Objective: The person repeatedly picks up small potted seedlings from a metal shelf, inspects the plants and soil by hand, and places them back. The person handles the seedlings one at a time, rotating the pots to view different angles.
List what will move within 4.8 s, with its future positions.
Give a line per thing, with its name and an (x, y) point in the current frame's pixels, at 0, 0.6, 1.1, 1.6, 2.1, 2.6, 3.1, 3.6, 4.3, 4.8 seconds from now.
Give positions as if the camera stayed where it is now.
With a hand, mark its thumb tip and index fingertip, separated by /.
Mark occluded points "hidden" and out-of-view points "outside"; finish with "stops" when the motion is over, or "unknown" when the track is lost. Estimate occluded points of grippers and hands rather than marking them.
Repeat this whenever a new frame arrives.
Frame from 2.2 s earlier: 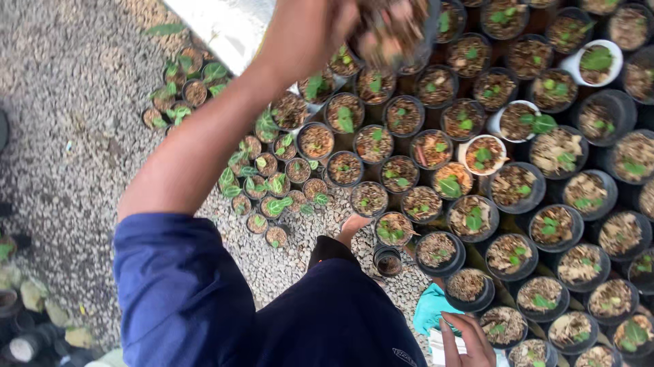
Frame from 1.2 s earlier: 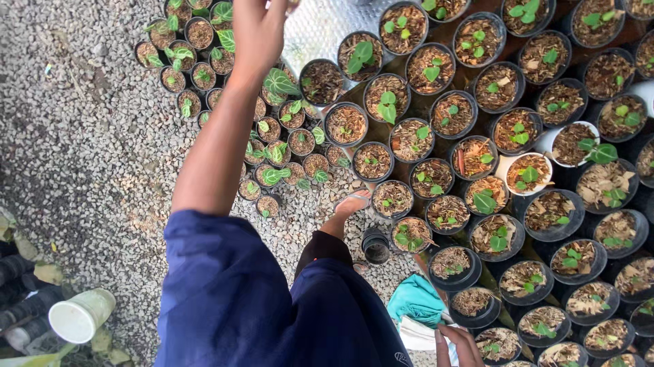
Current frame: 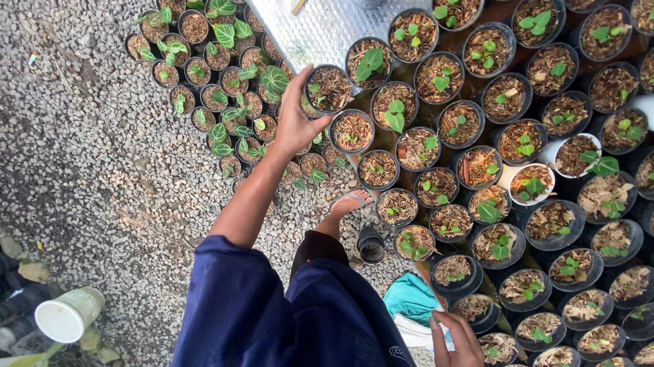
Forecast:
left hand: (334, 117)/(308, 65) (305, 112)/(293, 81) (457, 201)/(468, 198) (484, 248)/(495, 249) (481, 260)/(493, 261) (468, 294)/(477, 295) outside outside outside (490, 353)/(512, 350)
right hand: (434, 321)/(435, 314) (409, 317)/(410, 310) (421, 319)/(428, 313) (428, 317)/(436, 316) (427, 326)/(435, 327) (437, 366)/(445, 366) outside outside outside outside

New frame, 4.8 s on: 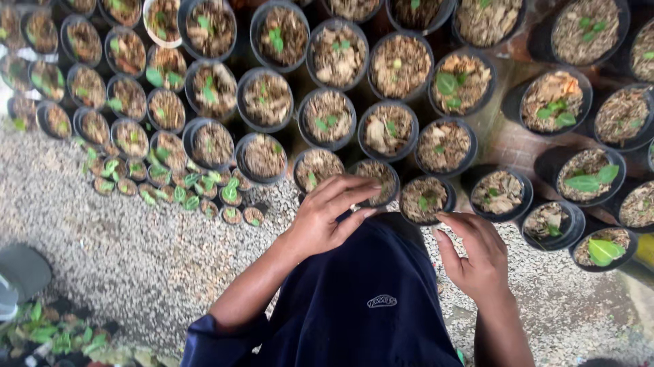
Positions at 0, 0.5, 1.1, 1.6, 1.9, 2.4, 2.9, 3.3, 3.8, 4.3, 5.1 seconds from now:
left hand: (368, 215)/(375, 191) (302, 169)/(308, 140) (293, 151)/(297, 126) (295, 145)/(300, 118) (297, 146)/(303, 120) (295, 144)/(300, 116) (296, 145)/(300, 120) (280, 139)/(286, 116) (264, 141)/(270, 125) (252, 142)/(259, 122) (225, 144)/(229, 121)
right hand: (437, 229)/(443, 216) (414, 140)/(424, 121) (454, 15)/outside (447, 0)/outside (440, 2)/outside outside outside (435, 5)/(443, 0) (447, 108)/(448, 97) (385, 148)/(383, 137) (341, 158)/(344, 154)

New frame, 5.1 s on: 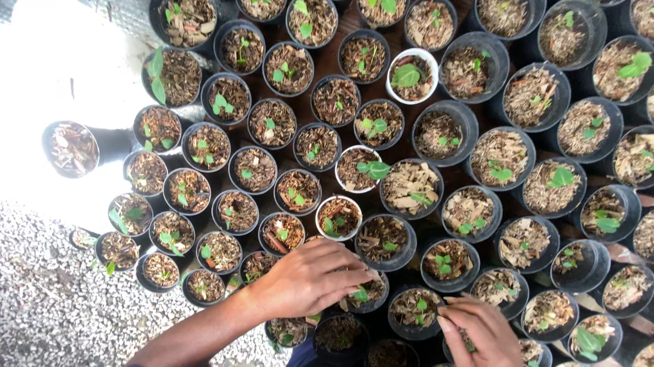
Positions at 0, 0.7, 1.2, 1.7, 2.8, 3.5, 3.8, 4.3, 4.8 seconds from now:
left hand: (357, 295)/(370, 276) (356, 296)/(368, 277) (359, 301)/(372, 286) (358, 300)/(370, 286) (449, 331)/(473, 319) outside outside/(645, 352) outside outside
right hand: (443, 316)/(444, 311) outside outside outside outside outside outside outside outside

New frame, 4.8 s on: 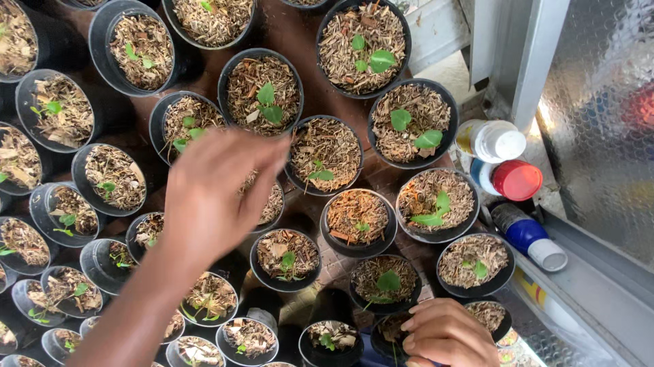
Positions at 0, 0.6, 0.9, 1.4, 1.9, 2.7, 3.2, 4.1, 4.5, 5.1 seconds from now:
black pot with three-leaf green seedling: (364, 46) (368, 45) (372, 32) (349, 140) outside outside outside outside outside outside
left hand: (279, 161)/(277, 146) (329, 22)/(323, 25) (323, 8)/(324, 7) (251, 117)/(255, 110) outside outside outside outside outside outside
right hand: (400, 356)/(414, 341) (412, 351)/(426, 339) (410, 350)/(425, 341) outside outside outside outside outside outside outside

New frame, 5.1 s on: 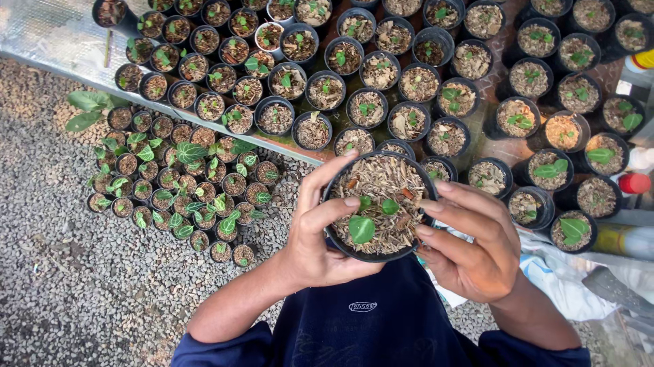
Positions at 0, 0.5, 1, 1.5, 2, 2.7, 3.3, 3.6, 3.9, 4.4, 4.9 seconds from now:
black pot with three-leaf green seedling: (379, 206) (381, 203) (377, 196) (381, 214) (380, 203) (368, 245) (357, 238) (349, 223) (340, 224) (307, 184) (279, 136)
left hand: (389, 259)/(352, 200) (391, 250)/(363, 198) (388, 243)/(363, 194) (385, 259)/(364, 209) (371, 251)/(338, 187) (342, 269)/(330, 248) (334, 254)/(331, 233) (327, 239)/(321, 218) (311, 239)/(307, 215) (265, 194)/(270, 170) (239, 144)/(246, 126)
right hand: (414, 246)/(422, 225) (402, 248)/(405, 223) (441, 206)/(409, 154) (395, 213)/(379, 184) (408, 193)/(387, 173) (382, 229)/(368, 219) (427, 231)/(419, 218) (443, 232)/(441, 218) (371, 234)/(362, 203) (288, 171)/(278, 145) (292, 100)/(287, 73)

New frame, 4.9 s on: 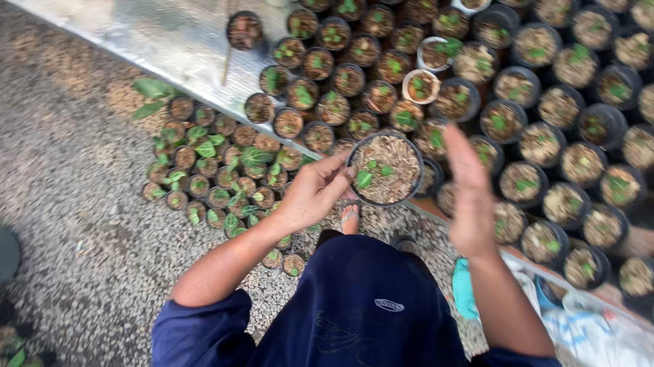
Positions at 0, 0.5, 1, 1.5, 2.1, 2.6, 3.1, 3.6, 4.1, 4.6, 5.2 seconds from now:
black pot with three-leaf green seedling: (384, 168) (188, 62) (185, 44) (210, 18) hidden hidden hidden hidden hidden hidden hidden
left hand: (352, 173)/(361, 150) (174, 83)/(180, 79) (172, 51)/(179, 55) (176, 18)/(158, 7) (432, 98)/(430, 95) (597, 271)/(606, 267) outside outside outside outside outside
right hand: (470, 184)/(457, 134) (413, 174)/(415, 156) (407, 174)/(406, 163) (438, 195)/(444, 179) outside outside unknown

